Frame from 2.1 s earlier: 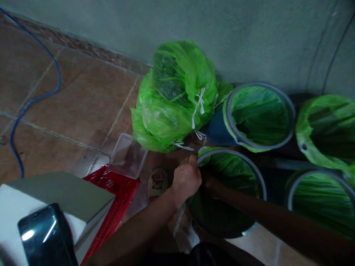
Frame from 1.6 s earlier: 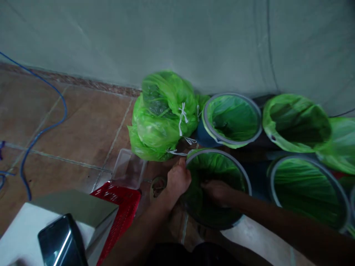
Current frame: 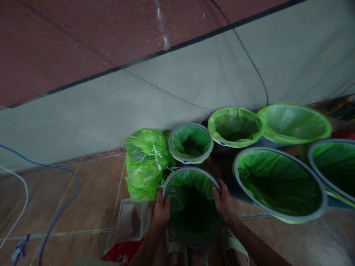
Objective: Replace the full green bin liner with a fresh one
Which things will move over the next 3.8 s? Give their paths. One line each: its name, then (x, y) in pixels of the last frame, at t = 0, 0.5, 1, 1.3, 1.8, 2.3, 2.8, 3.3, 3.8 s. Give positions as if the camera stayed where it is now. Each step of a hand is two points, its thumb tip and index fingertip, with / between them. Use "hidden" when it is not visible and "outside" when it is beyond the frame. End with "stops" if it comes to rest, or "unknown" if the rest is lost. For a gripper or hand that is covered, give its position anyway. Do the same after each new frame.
left hand: (165, 194)/(162, 188) (182, 167)/(184, 166) (184, 164)/(187, 162) (183, 167)/(186, 166) (172, 174)/(173, 173) (165, 193)/(167, 188) (166, 207)/(170, 201) (178, 237)/(181, 227) (191, 249)/(191, 237)
right hand: (217, 185)/(219, 179) (195, 166)/(192, 165) (191, 164)/(188, 163) (194, 164)/(192, 163) (210, 172)/(210, 172) (222, 193)/(217, 188) (228, 213)/(220, 204) (224, 236)/(216, 224) (221, 242)/(216, 232)

